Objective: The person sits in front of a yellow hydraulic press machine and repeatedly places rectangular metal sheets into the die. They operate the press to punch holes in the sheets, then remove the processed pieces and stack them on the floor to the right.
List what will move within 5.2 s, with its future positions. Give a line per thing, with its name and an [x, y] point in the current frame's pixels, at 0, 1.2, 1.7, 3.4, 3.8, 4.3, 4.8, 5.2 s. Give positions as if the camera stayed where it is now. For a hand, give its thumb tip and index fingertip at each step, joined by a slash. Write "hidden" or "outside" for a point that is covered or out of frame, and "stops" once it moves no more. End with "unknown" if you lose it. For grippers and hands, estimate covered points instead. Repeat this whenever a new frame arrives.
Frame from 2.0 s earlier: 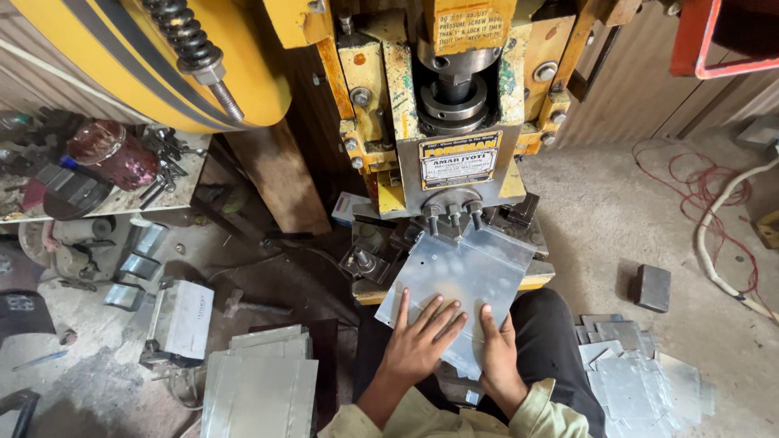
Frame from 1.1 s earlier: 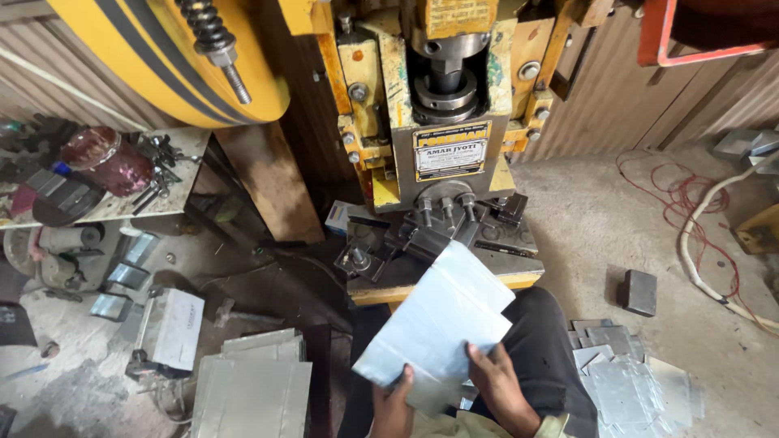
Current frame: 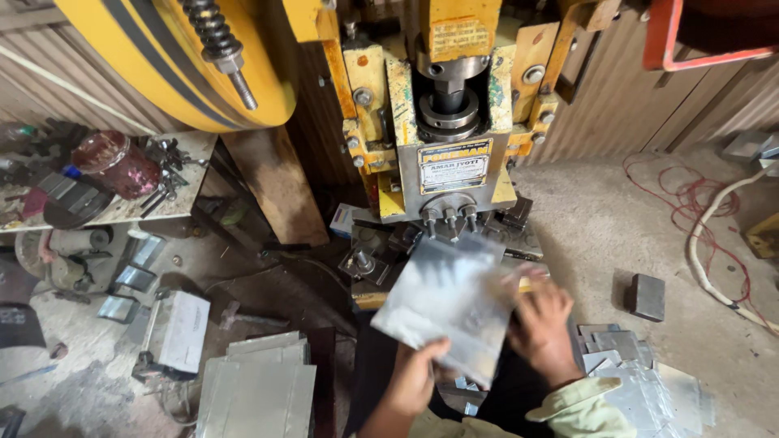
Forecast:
galvanized metal sheet: [446, 304] [467, 289] [464, 334] [640, 407] stops
galvanized metal sheet: [262, 399] [262, 399] [262, 399] [262, 399] [387, 366] [450, 332] [463, 309] [446, 358]
left hand: [441, 345]/[442, 323] [448, 335]/[462, 315] [438, 389]/[431, 362] unknown
right hand: [516, 322]/[519, 285] [498, 295]/[495, 284] [498, 360]/[498, 343] [713, 437]/outside [530, 395]/[507, 390] [484, 357]/[491, 338] [492, 326]/[492, 312] [486, 380]/[478, 368]

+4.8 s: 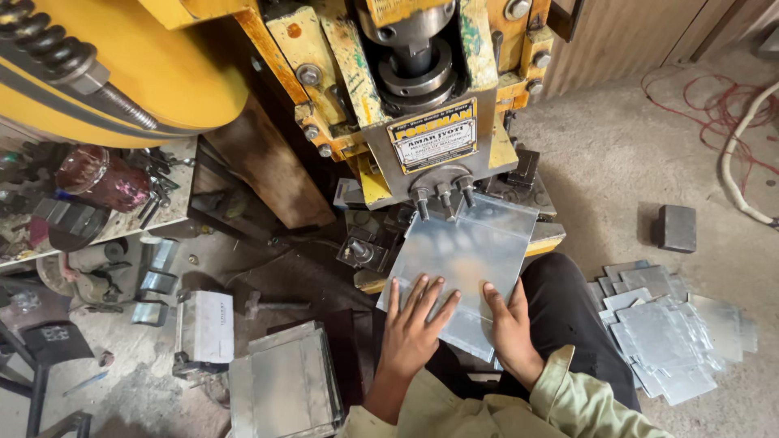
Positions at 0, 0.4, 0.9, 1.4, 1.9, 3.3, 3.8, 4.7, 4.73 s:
galvanized metal sheet: [460, 270] [450, 321] [444, 271] [446, 264] [474, 290] [457, 297] [453, 265] [611, 286] [626, 297]
left hand: [429, 315]/[460, 291] [437, 380]/[424, 352] [439, 320]/[439, 299] [442, 312]/[433, 288] [394, 385]/[448, 368] [443, 361]/[428, 341] [442, 315]/[435, 289] [350, 329]/[337, 322] [342, 330]/[326, 324]
right hand: [491, 285]/[490, 269] [492, 338]/[484, 326] [490, 265]/[484, 254] [512, 271]/[530, 229] [500, 314]/[512, 302] [493, 330]/[503, 320] [494, 267]/[489, 255] [646, 316]/[647, 318] [651, 319]/[652, 321]

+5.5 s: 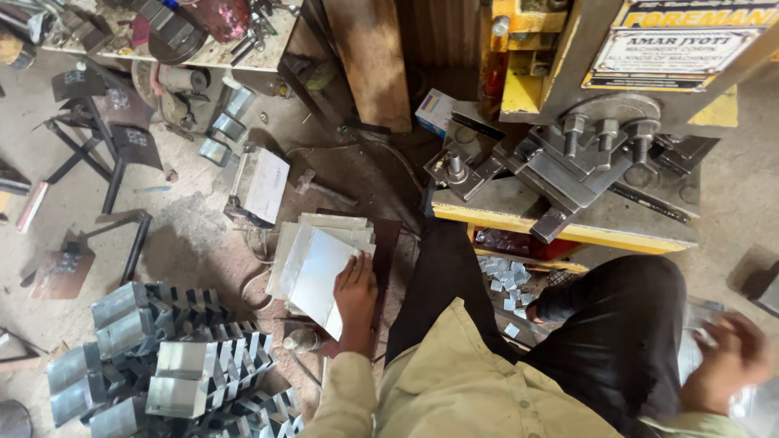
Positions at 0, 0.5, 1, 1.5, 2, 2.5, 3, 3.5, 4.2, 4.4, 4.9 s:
galvanized metal sheet: [324, 277] [447, 247] [552, 251] [589, 238] [572, 258] [555, 250] [575, 232] [577, 284] [605, 226] [605, 224] [545, 276]
left hand: [368, 273]/[368, 254] [345, 252]/[336, 241] [445, 274]/[429, 256] [524, 272]/[558, 252] [527, 287]/[545, 275] [509, 301]/[501, 277] [533, 265]/[530, 240] [510, 366]/[545, 333] [542, 277]/[575, 259] [547, 266]/[572, 255] [485, 312]/[484, 292]
right hand: [716, 327]/[719, 320] [482, 333]/[473, 312] [559, 307]/[558, 289] [585, 270]/[577, 257] [630, 281]/[588, 257] [595, 276]/[596, 256] [644, 251]/[664, 225] [595, 305]/[631, 295] [599, 249]/[609, 234] [601, 247]/[609, 233] [569, 296]/[558, 279]

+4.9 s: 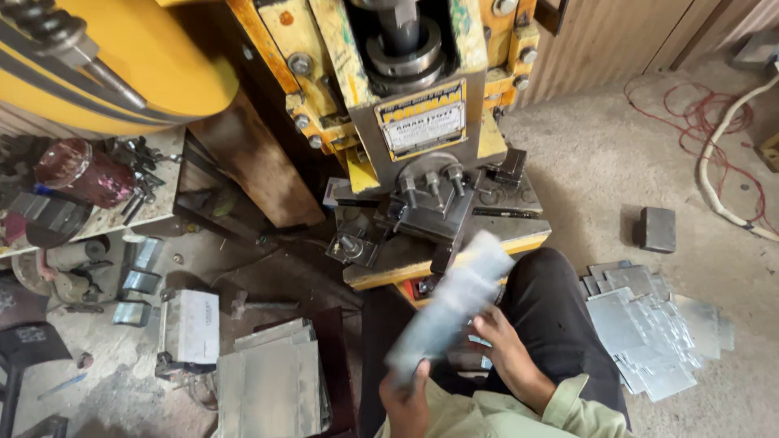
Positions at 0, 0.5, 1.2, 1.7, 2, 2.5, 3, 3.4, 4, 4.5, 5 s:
galvanized metal sheet: [448, 310] [450, 260] [454, 256] [571, 289] [701, 315] [630, 344] stops
galvanized metal sheet: [269, 389] [269, 389] [269, 389] [269, 389] [269, 389] [269, 389] [269, 389] [269, 389] [259, 399] [265, 403] [253, 408]
left hand: [426, 363]/[419, 345] [430, 301]/[430, 288] [427, 290]/[425, 276] [485, 334]/[482, 306] [586, 379]/[591, 372] [452, 346]/[454, 335] [336, 356]/[313, 349] [334, 355]/[320, 340] [341, 364]/[335, 349] [312, 426]/outside [282, 422]/[290, 421]
right hand: [486, 317]/[477, 305] [489, 257]/[486, 246] [488, 249]/[482, 237] [557, 291]/[551, 276] [721, 354]/[721, 344] [574, 313]/[572, 304] [374, 402]/[367, 391] [387, 384]/[383, 376] [397, 382]/[391, 378] stops

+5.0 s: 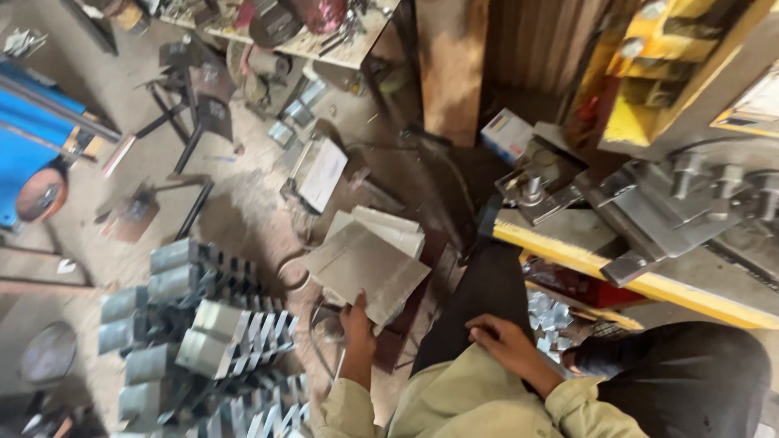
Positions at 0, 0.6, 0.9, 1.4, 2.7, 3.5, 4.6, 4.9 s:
galvanized metal sheet: [366, 270] [583, 295] [675, 319] [713, 288] [695, 288] [689, 310] [740, 279] [675, 326]
left hand: [361, 290]/[365, 293] [489, 289]/[500, 285] [563, 266]/[570, 246] [581, 332]/[626, 319] [599, 312]/[597, 296] [578, 367]/[607, 367] [614, 318]/[646, 309] [568, 303]/[575, 280]
right hand: [476, 333]/[470, 328] [648, 369]/[626, 329] [665, 365]/[691, 345] [685, 323]/[704, 304] [706, 314]/[687, 291] [626, 356]/[665, 347] [716, 321]/[692, 294] [638, 332]/[636, 317]

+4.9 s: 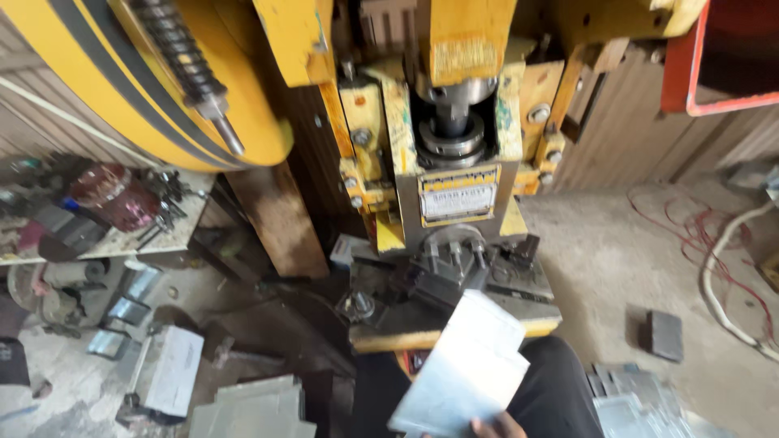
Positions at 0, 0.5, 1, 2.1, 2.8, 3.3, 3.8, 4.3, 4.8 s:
galvanized metal sheet: [465, 369] [453, 344] [447, 335] outside stops
galvanized metal sheet: [253, 423] [253, 423] [253, 423] [401, 382] [446, 342] [456, 341] [455, 379] [448, 345] [439, 373]
left hand: [420, 385]/[416, 363] [430, 377]/[422, 351] [419, 374]/[418, 352] [308, 401]/[304, 389] [421, 417]/[436, 383] [430, 375]/[447, 357] outside/[433, 418] [431, 376]/[426, 359] [432, 416]/[446, 402]
right hand: [485, 376]/[482, 363] [486, 357]/[480, 344] [482, 348]/[476, 338] [497, 420]/[465, 419] [472, 360]/[477, 341] [496, 359]/[479, 344] [494, 414]/[497, 391] [504, 345]/[491, 330] [482, 377]/[495, 335]

